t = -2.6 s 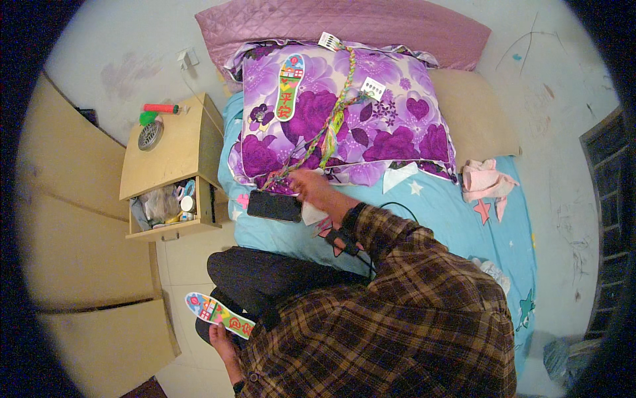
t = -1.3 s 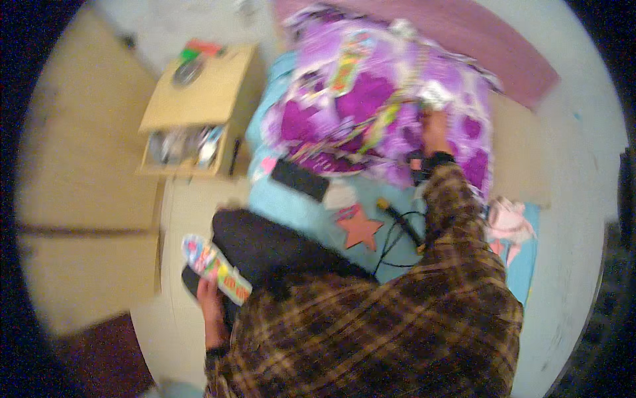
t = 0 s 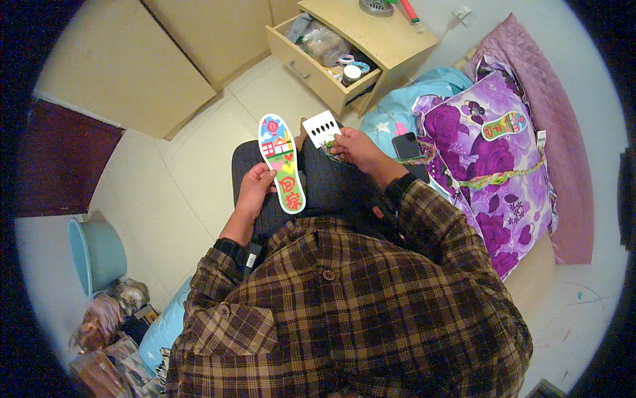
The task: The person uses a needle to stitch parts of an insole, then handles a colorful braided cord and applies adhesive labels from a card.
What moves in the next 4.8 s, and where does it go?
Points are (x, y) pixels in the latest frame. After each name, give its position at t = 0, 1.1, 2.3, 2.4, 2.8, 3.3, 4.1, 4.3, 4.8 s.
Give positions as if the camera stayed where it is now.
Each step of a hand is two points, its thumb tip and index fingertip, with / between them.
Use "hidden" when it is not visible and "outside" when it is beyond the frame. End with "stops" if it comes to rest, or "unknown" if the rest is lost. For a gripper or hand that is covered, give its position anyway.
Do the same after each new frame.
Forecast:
colorful embroidered insole (回家 characters): (281, 163) (277, 163) (262, 135) (246, 133) (216, 140) (215, 144) (215, 149) stops
long darker multicolor thread braid with white card: (383, 159) (386, 160) (333, 157) (330, 157) (315, 150) (314, 153) (315, 156) stops
left hand: (274, 171)/(278, 170) (270, 170)/(274, 168) (256, 141)/(261, 138) (242, 141)/(246, 137) (212, 146)/(214, 140) (211, 150)/(214, 144) (210, 156)/(212, 151) stops
right hand: (334, 135)/(330, 137) (339, 137)/(333, 137) (335, 160)/(335, 151) (340, 162)/(339, 154) (339, 152)/(337, 147) (336, 154)/(335, 149) (335, 146)/(332, 149) stops

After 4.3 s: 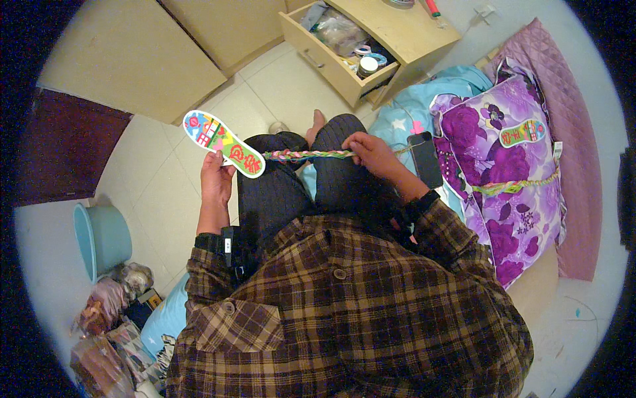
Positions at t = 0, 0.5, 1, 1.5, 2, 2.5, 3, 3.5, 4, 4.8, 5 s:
colorful embroidered insole (回家 characters): (224, 143) (228, 145) (227, 147) (241, 142) (252, 144) (297, 126) (387, 134) (412, 187) (429, 187) (445, 198) (445, 198)
long darker multicolor thread braid with white card: (329, 154) (329, 156) (329, 157) (316, 162) (356, 164) (285, 177) (319, 154) (324, 136) (349, 146) (365, 121) (372, 98)
left hand: (219, 150)/(222, 145) (220, 152)/(224, 149) (222, 152)/(225, 151) (243, 148)/(245, 148) (258, 153)/(262, 151) (238, 168)/(240, 164) (226, 118)/(225, 100) (226, 88)/(213, 71) (274, 107)/(274, 98) (329, 158)/(332, 159) (289, 133)/(292, 139)
right hand: (350, 144)/(346, 148) (348, 146)/(346, 151) (347, 147)/(346, 150) (323, 155)/(321, 154) (297, 175)/(299, 176) (318, 165)/(317, 166) (392, 175)/(388, 172) (427, 215)/(426, 212) (430, 204)/(431, 199) (463, 84)/(454, 79) (492, 87)/(486, 82)

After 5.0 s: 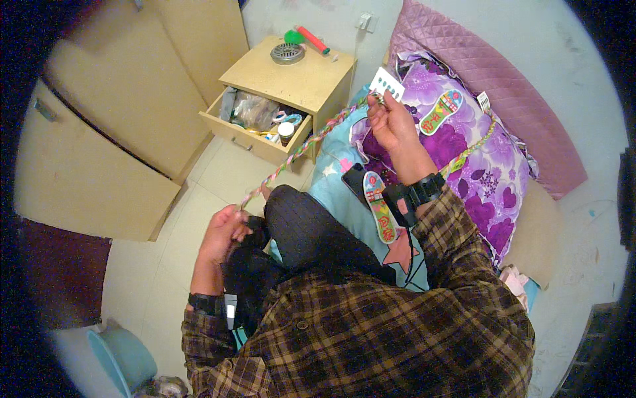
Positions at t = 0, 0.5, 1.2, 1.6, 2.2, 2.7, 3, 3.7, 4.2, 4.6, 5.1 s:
long darker multicolor thread braid with white card: (293, 157) (288, 153) (309, 157) (313, 167) (296, 190) (249, 114) (261, 121) (264, 138) stops
left hand: (242, 213)/(247, 217) (206, 213)/(211, 222) (210, 217)/(214, 223) (216, 218)/(220, 224) (218, 217)/(224, 220) (209, 104)/(200, 98) (238, 183)/(227, 165) (238, 250)/(236, 242) (230, 250)/(229, 243) (223, 251)/(223, 244) (223, 252)/(222, 244)
right hand: (387, 93)/(380, 92) (394, 93)/(388, 91) (415, 96)/(408, 96) (411, 112)/(405, 110) (367, 139)/(362, 135) (311, 81)/(309, 77) (295, 115)/(296, 113) (299, 138)/(301, 136) (385, 184)/(380, 185) (452, 184)/(449, 188) (465, 150)/(475, 156)

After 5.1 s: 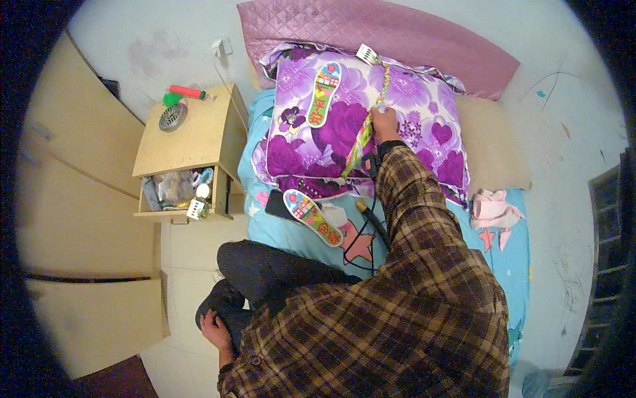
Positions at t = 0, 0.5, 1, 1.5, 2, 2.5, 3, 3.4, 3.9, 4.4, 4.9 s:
bright yellow-green thread braid with white card: (375, 114) (386, 97) (186, 74) (176, 336) (183, 347) (189, 343) (197, 329) (228, 311) (231, 310) (244, 311) (244, 310)
left hand: (217, 319)/(213, 313) (215, 312)/(212, 309) (216, 277)/(222, 270) (165, 317)/(165, 302) (170, 339)/(167, 330) (172, 337)/(172, 331) (179, 330)/(181, 325) (195, 325)/(196, 322) (203, 325)/(204, 321) (221, 331)/(223, 329) (220, 331)/(222, 329)
right hand: (372, 112)/(386, 110) (383, 70)/(381, 69) (213, 83)/(201, 81) (238, 306)/(224, 304) (252, 299)/(239, 298) (258, 292)/(248, 291) (257, 286)/(252, 281) (313, 252)/(310, 250) (348, 232)/(346, 233) (357, 223)/(356, 225) (353, 220)/(355, 224)

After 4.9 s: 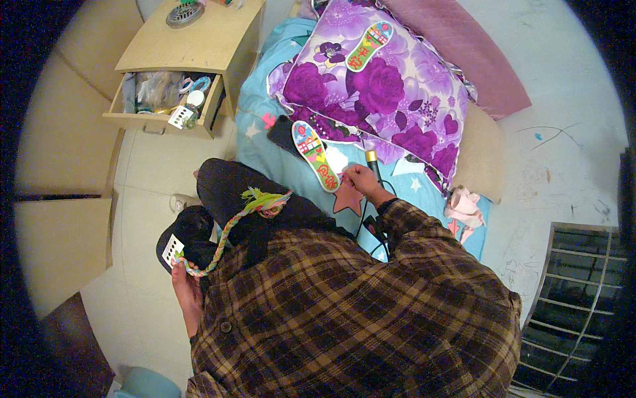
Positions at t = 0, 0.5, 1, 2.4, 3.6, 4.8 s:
right hand: (347, 170)/(347, 175) (350, 150)/(349, 155) (352, 151)/(350, 154) (330, 184)/(330, 188) (339, 169)/(341, 173) (364, 185)/(364, 185)

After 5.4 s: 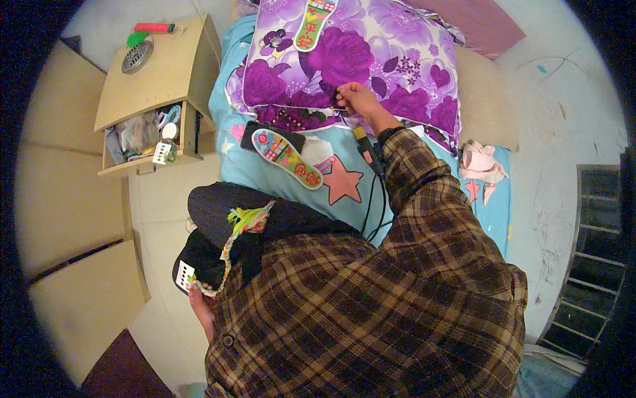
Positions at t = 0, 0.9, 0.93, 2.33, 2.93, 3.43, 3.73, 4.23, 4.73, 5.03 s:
colorful embroidered insole (回家 characters): (287, 159) (324, 122) (324, 123) (316, 124) stops
colorful embroidered insole (平安 characters): (314, 22) (314, 22) (314, 22) (314, 22) (314, 22) (365, 13) (380, 25) stops
right hand: (340, 91)/(340, 97) (343, 125)/(346, 126) (346, 125)/(349, 126) (283, 83)/(278, 80) (318, 52)/(323, 53) (353, 40)/(350, 41) (365, 43)/(362, 44) (348, 29)/(341, 28) (298, 37)/(293, 38) (298, 42)/(297, 36)

